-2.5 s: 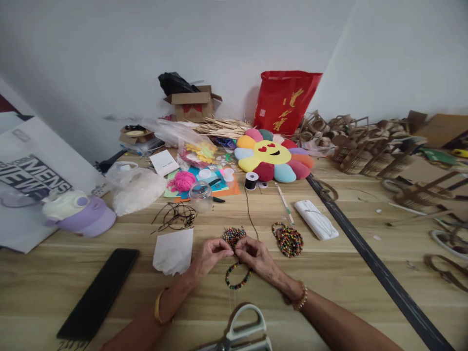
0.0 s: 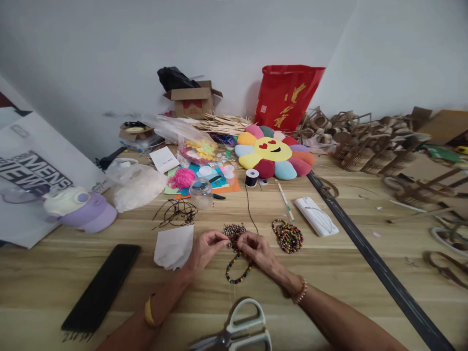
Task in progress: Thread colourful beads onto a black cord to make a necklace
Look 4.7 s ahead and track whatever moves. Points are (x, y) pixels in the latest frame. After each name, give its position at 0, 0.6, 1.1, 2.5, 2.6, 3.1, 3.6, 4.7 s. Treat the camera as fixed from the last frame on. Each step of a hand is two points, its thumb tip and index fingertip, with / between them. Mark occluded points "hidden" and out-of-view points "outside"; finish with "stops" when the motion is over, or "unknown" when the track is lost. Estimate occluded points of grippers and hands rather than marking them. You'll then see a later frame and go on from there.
black cord strung with colourful beads: (236, 279) (237, 278) (236, 279) (236, 279) (235, 280) (237, 280) (236, 282) (223, 254)
left hand: (229, 241)/(228, 241) (231, 247)/(230, 245) (232, 248)/(231, 245) (235, 248)/(234, 244) (236, 248)/(235, 241) (239, 252)/(239, 255) (236, 250)/(234, 256) (191, 251)/(192, 253)
right hand: (237, 243)/(240, 248) (236, 249)/(238, 253) (235, 249)/(238, 254) (235, 249)/(236, 249) (237, 247)/(236, 248) (238, 247)/(241, 249) (255, 262)/(253, 268) (261, 246)/(259, 253)

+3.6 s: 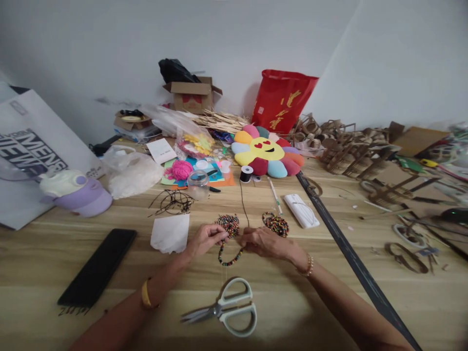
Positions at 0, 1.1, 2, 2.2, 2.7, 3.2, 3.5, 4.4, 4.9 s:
black cord strung with colourful beads: (229, 262) (218, 238) (224, 245) (230, 247) (234, 258) (231, 263) (230, 263) (234, 252) (234, 269)
left hand: (230, 235)/(228, 240) (190, 233)/(190, 236) (203, 238)/(202, 243) (220, 239)/(219, 242) (246, 240)/(241, 244) (243, 243)/(236, 246) (241, 241)/(235, 246) (235, 233)/(233, 238) (233, 246)/(229, 251)
right hand: (246, 247)/(244, 252) (253, 232)/(250, 238) (248, 239)/(248, 243) (244, 240)/(244, 245) (241, 242)/(241, 243) (244, 236)/(237, 231) (239, 242)/(236, 246) (246, 242)/(244, 245) (249, 251)/(247, 254)

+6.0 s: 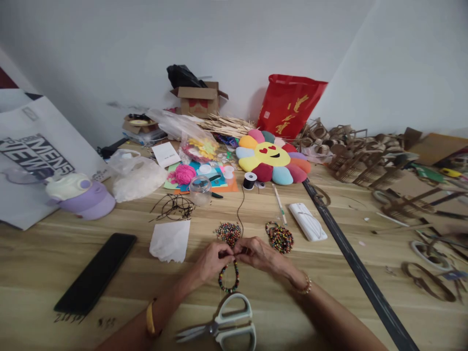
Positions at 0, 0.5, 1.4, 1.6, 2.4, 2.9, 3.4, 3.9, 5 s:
right hand: (237, 258)/(235, 258) (236, 255)/(237, 259) (242, 256)/(236, 255) (240, 257)/(236, 259) (239, 254)/(235, 256) (239, 257)/(236, 260) (237, 259)/(237, 262) (236, 260)/(236, 264) (233, 265)/(233, 267)

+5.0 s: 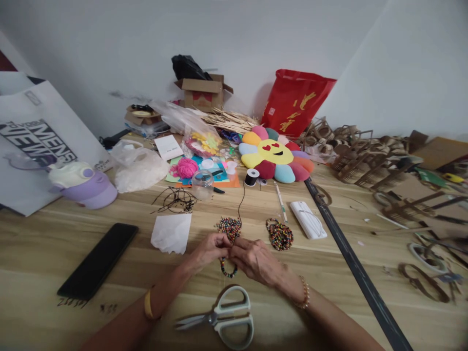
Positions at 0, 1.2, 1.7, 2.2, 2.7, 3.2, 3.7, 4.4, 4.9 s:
black cord strung with colourful beads: (229, 272) (236, 261) (235, 258) (235, 258) (234, 255) (232, 259) (231, 264) (232, 262) (233, 260)
left hand: (234, 255)/(228, 251) (233, 247)/(234, 254) (235, 246)/(231, 248) (235, 245)/(231, 248) (233, 242)/(228, 246) (232, 246)/(229, 246) (230, 250)/(229, 253) (234, 251)/(230, 249) (238, 248)/(233, 251)
right hand: (234, 258)/(233, 261) (236, 250)/(235, 252) (238, 243)/(237, 248) (236, 243)/(237, 249) (234, 243)/(234, 249) (236, 246)/(232, 249) (236, 251)/(231, 253) (235, 246)/(235, 253) (237, 250)/(235, 255)

